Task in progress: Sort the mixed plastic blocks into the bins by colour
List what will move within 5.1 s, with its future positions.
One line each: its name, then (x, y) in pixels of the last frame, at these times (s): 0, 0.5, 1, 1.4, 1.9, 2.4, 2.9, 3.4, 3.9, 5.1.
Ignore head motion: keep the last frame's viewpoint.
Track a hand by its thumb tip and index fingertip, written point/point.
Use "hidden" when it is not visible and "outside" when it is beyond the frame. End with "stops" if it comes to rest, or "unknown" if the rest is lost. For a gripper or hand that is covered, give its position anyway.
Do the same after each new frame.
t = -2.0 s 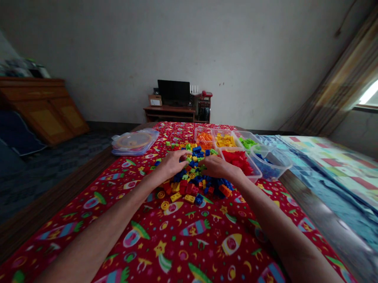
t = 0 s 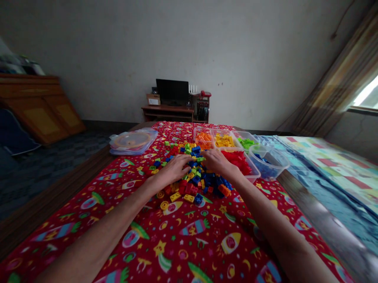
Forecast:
small yellow block: hidden hidden hidden hidden hidden hidden (195, 159) (212, 140) hidden hidden
left hand: (189, 168)/(194, 161) (186, 167)/(191, 162) (183, 170)/(190, 164) (184, 167)/(186, 162) (187, 166)/(188, 165) (189, 163)/(191, 161) (194, 154)/(194, 156) (187, 157)/(190, 157) (187, 158)/(191, 159) (189, 162)/(193, 166)
right hand: (205, 162)/(201, 160) (201, 162)/(198, 163) (206, 163)/(199, 164) (208, 158)/(204, 156) (208, 155)/(210, 159) (223, 141)/(224, 136) (197, 164)/(194, 163) (210, 142)/(207, 141) (223, 145)/(224, 142) (216, 142)/(218, 141)

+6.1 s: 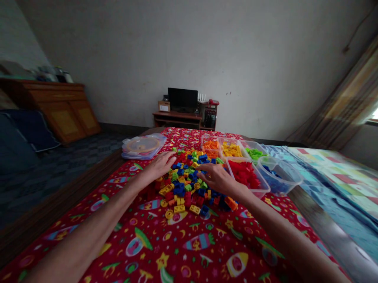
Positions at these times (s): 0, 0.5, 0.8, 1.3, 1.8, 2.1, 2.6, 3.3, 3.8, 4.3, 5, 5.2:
flat yellow block: hidden hidden hidden hidden hidden hidden hidden (213, 168) (235, 148) hidden hidden hidden
left hand: (174, 158)/(176, 154) (165, 220)/(163, 177) (190, 200)/(191, 176) (205, 164)/(208, 160) (193, 169)/(197, 166) (189, 169)/(194, 166) (190, 173)/(196, 170) (188, 177)/(194, 173) (191, 183)/(197, 171) (188, 173)/(197, 168) (192, 167)/(200, 163) (196, 165)/(204, 157)
right hand: (199, 174)/(196, 173) (192, 192)/(187, 184) (199, 185)/(189, 182) (215, 170)/(209, 171) (210, 170)/(207, 174) (200, 178)/(195, 178) (204, 169)/(213, 175) (213, 172)/(210, 174) (231, 148)/(231, 148) (210, 175)/(209, 177) (212, 180)/(208, 179) (211, 173)/(205, 171)

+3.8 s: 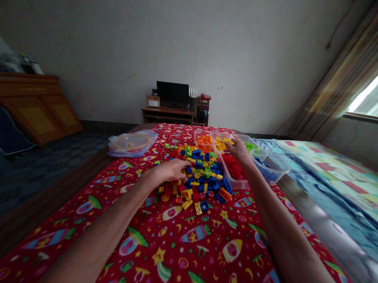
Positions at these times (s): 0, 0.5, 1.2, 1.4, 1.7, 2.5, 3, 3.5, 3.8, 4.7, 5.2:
left hand: (184, 178)/(191, 166) (181, 168)/(191, 163) (185, 163)/(193, 158) (190, 160)/(197, 151) (189, 161)/(196, 153) (192, 164)/(193, 164) (188, 170)/(189, 173) (191, 173)/(193, 171) (191, 172)/(194, 171) (192, 177)/(194, 175) (190, 175)/(192, 175)
right hand: (223, 142)/(224, 142) (204, 169)/(202, 171) (206, 173)/(202, 173) (205, 167)/(198, 166) (206, 168)/(203, 171) (211, 148)/(210, 150) (209, 156)/(208, 160) (205, 170)/(200, 171) (208, 166)/(200, 165) (247, 139)/(241, 137) (209, 158)/(205, 160)

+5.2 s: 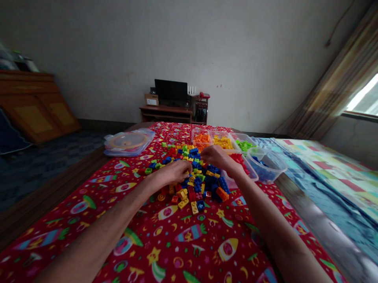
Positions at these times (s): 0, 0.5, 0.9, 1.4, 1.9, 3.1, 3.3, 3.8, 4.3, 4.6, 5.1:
left hand: (187, 174)/(190, 174) (186, 175)/(190, 174) (187, 174)/(190, 175) (188, 174)/(190, 175) (188, 174)/(190, 175) (183, 168)/(191, 171) (180, 167)/(189, 171) (179, 165)/(185, 163) (186, 168)/(189, 160) (188, 161)/(190, 150) (192, 155)/(189, 151)
right hand: (206, 157)/(202, 159) (196, 171)/(195, 172) (204, 175)/(202, 174) (208, 173)/(201, 175) unknown

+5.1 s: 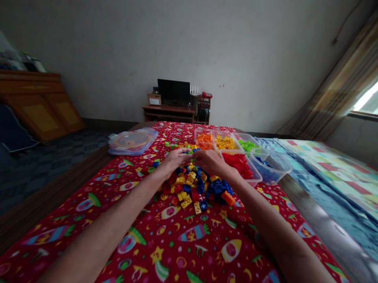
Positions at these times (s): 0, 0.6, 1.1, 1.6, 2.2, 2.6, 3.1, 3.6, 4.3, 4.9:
small green block: hidden hidden hidden (184, 159) (186, 149) hidden hidden hidden hidden hidden
left hand: (195, 154)/(192, 151) (182, 164)/(186, 162) (183, 163)/(183, 161) (185, 163)/(187, 160) (190, 150)/(185, 148) (181, 146)/(183, 144) (158, 149)/(160, 150) (177, 146)/(183, 147) unknown
right hand: (195, 162)/(192, 161) (198, 161)/(198, 160) (198, 166)/(196, 165) (195, 150)/(194, 153) (185, 149)/(188, 155) (219, 139)/(216, 140) (234, 133)/(234, 131) (201, 149)/(196, 146) (207, 145)/(201, 143) (207, 147)/(201, 145)

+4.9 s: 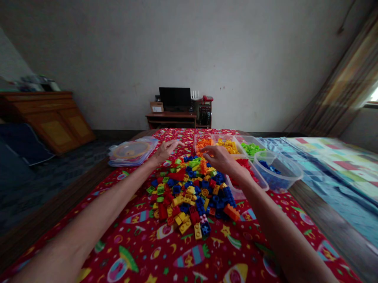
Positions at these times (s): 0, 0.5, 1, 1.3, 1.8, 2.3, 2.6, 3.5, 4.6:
small orange block: (203, 167) (203, 167) (203, 168) (205, 153) (209, 132) hidden hidden hidden hidden
long orange block: hidden hidden hidden (185, 165) (179, 160) (185, 161) (202, 144) hidden hidden
left hand: (178, 143)/(184, 147) (189, 153)/(193, 157) (196, 175)/(200, 165) (187, 171)/(191, 158) (182, 164)/(184, 154) (187, 170)/(189, 150) (181, 165)/(185, 158) (190, 172)/(192, 171) (176, 185)/(184, 171)
right hand: (205, 155)/(199, 153) (206, 155)/(201, 154) (202, 173)/(202, 168) (206, 169)/(203, 162) (210, 135)/(212, 140) (189, 164)/(191, 166) (205, 147)/(207, 152) (197, 171)/(193, 172) (207, 137)/(207, 144)

